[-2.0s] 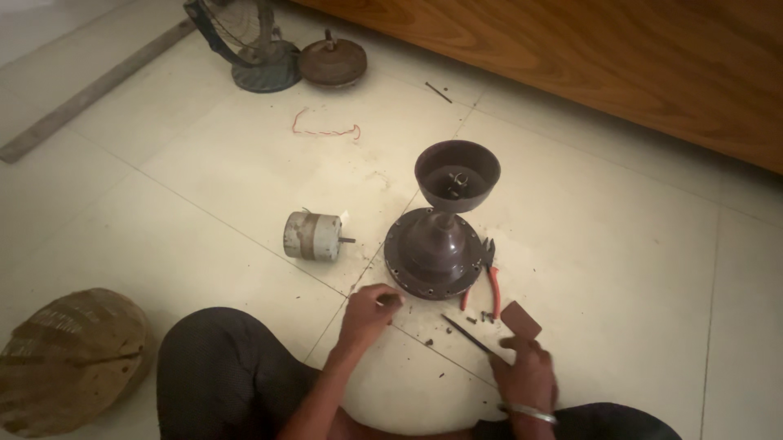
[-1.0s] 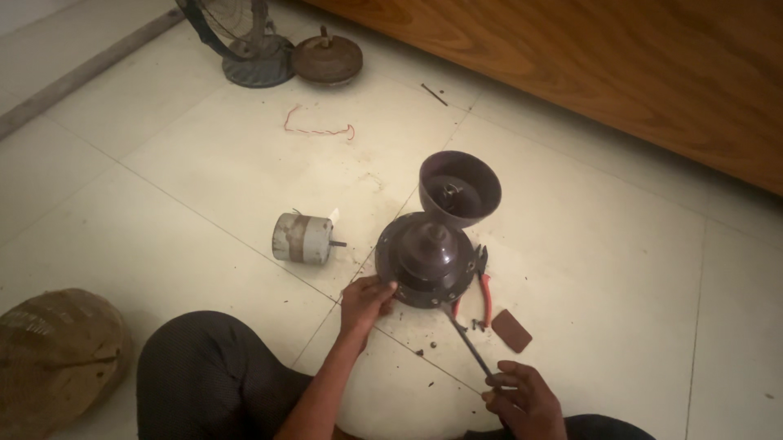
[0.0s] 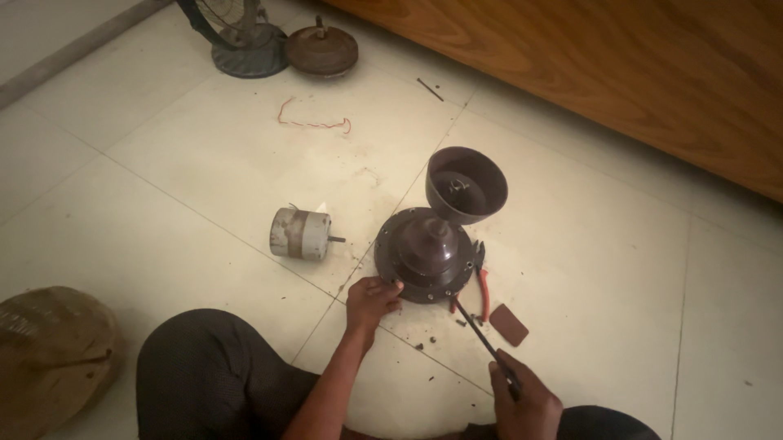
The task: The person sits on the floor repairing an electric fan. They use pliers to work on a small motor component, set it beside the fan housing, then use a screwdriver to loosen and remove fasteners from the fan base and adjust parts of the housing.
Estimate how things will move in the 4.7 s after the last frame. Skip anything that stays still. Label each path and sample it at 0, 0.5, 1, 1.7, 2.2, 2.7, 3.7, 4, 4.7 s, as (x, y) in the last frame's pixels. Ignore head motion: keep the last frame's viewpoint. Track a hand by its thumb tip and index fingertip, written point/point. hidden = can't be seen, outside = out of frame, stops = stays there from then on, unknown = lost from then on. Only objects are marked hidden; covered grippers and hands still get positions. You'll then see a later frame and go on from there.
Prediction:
long black metal scissors: (495, 356) (491, 336) (492, 328) hidden hidden hidden (513, 248) (513, 266) (549, 295)
right hand: (494, 364)/(504, 351) (493, 343)/(498, 327) (492, 334)/(492, 321) (474, 261)/(490, 267) (479, 277)/(476, 262) (465, 268)/(462, 260) (467, 275)/(470, 274) (463, 307)/(466, 304) (487, 301)/(477, 293)

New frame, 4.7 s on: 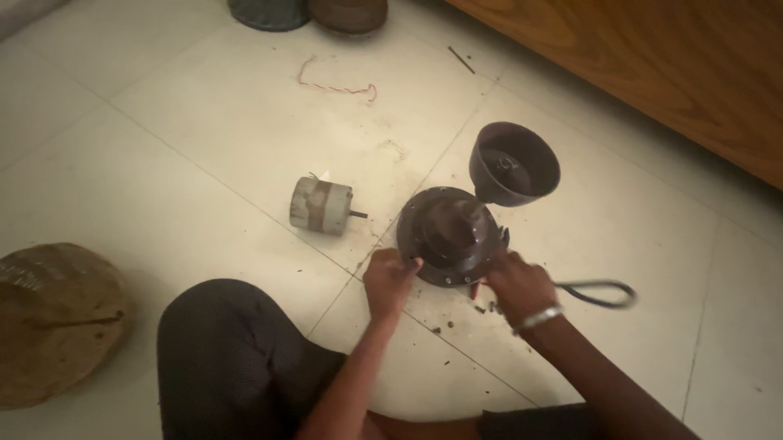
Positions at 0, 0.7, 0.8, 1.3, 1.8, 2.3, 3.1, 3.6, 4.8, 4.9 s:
long black metal scissors: (565, 287) (545, 396) (544, 396) (537, 393) (533, 392) (534, 392) (534, 390) (533, 390) (532, 382) (545, 379)
left hand: (424, 253)/(401, 262) (462, 280)/(451, 278) (460, 279)/(448, 275) (443, 280)/(443, 277) (448, 279)/(443, 275) (436, 278)/(429, 277) (447, 266)/(431, 276) (444, 271)/(428, 273) (468, 362)/(462, 366) (459, 343)/(452, 352)
right hand: (500, 288)/(490, 279) (478, 368)/(484, 364) (478, 365)/(483, 363) (476, 360)/(479, 362) (471, 361)/(476, 360) (472, 361)/(475, 359) (471, 361)/(477, 358) (471, 363)/(477, 361) (461, 359)/(473, 348) (477, 345)/(484, 346)

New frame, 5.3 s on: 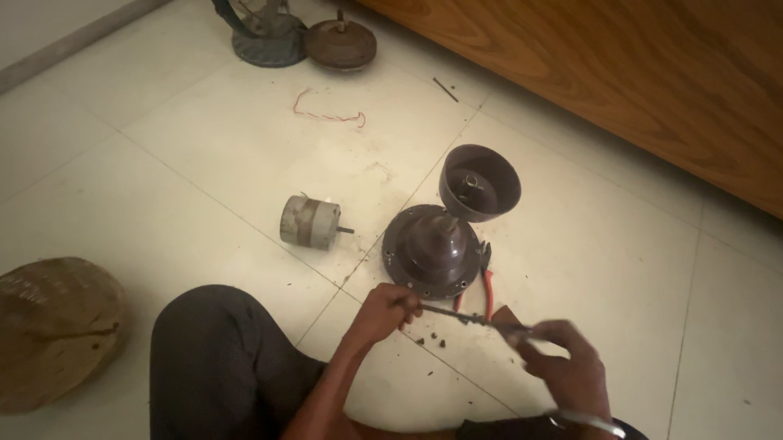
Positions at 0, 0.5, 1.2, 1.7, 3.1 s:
long black metal scissors: (487, 323) (500, 281) (470, 270) (466, 263) (480, 268)
left hand: (415, 301)/(425, 307) (394, 269)/(394, 268) (408, 273)/(410, 279) (409, 274)/(408, 287) (418, 278)/(417, 291)
right hand: (514, 339)/(532, 331) (477, 284)/(518, 260) (449, 279)/(483, 250) (447, 267)/(473, 234) (463, 274)/(498, 246)

